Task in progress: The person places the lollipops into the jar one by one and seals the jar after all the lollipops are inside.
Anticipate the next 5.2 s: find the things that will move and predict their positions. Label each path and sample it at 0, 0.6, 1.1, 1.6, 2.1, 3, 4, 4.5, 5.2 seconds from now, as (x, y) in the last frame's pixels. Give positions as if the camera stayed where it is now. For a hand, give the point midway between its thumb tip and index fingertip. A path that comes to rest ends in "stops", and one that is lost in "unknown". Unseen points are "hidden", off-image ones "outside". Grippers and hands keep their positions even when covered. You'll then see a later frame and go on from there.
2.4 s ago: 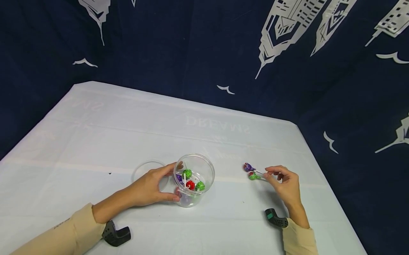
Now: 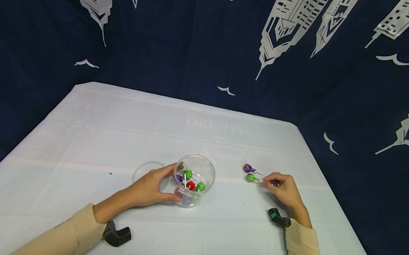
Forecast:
green-wrapped lollipop: (252, 178) (250, 175) (247, 173) (246, 170) (244, 166) (230, 158) (211, 163) (195, 179) (195, 179)
right hand: (267, 184) (265, 181) (263, 179) (262, 177) (260, 172) (248, 160) (227, 159) stops

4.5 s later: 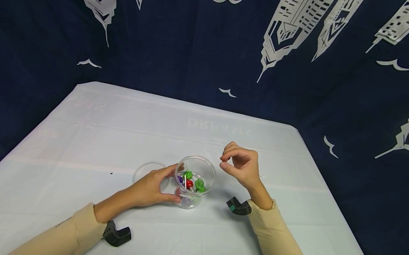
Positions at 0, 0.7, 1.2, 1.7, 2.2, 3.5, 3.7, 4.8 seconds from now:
right hand: (225, 162) (227, 161) (231, 163) (241, 169) (253, 167) (264, 168) (264, 170) (262, 175)

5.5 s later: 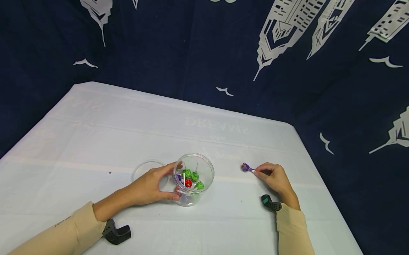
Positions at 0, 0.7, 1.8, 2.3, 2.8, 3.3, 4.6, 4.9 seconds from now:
purple-wrapped lollipop: (247, 168) (245, 166) (249, 155) (244, 155) (236, 157) (220, 157) (188, 179) (188, 179)
right hand: (259, 173) (258, 171) (263, 161) (259, 159) (252, 155) (236, 154) (215, 158) (216, 161)

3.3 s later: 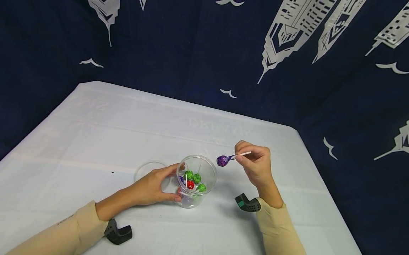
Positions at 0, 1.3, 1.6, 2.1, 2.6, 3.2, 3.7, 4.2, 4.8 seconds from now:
purple-wrapped lollipop: (224, 160) (192, 181) stops
left hand: (187, 181) (187, 181) (187, 181) (187, 182) (186, 181) (187, 180) (188, 180) (183, 179) (156, 178)
right hand: (241, 157) (219, 161) (220, 163) (225, 173) (217, 175) (205, 184) stops

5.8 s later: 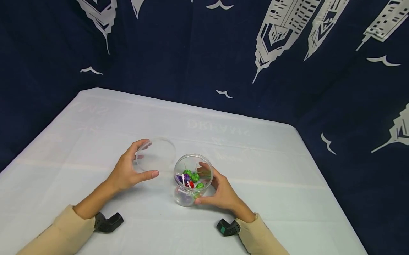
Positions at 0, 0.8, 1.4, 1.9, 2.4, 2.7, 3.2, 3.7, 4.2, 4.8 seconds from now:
clear round plastic jar lid: (155, 157) (186, 172) (194, 172) stops
left hand: (157, 156) (190, 171) (198, 171) (196, 171) (195, 168) (192, 170) (192, 168) stops

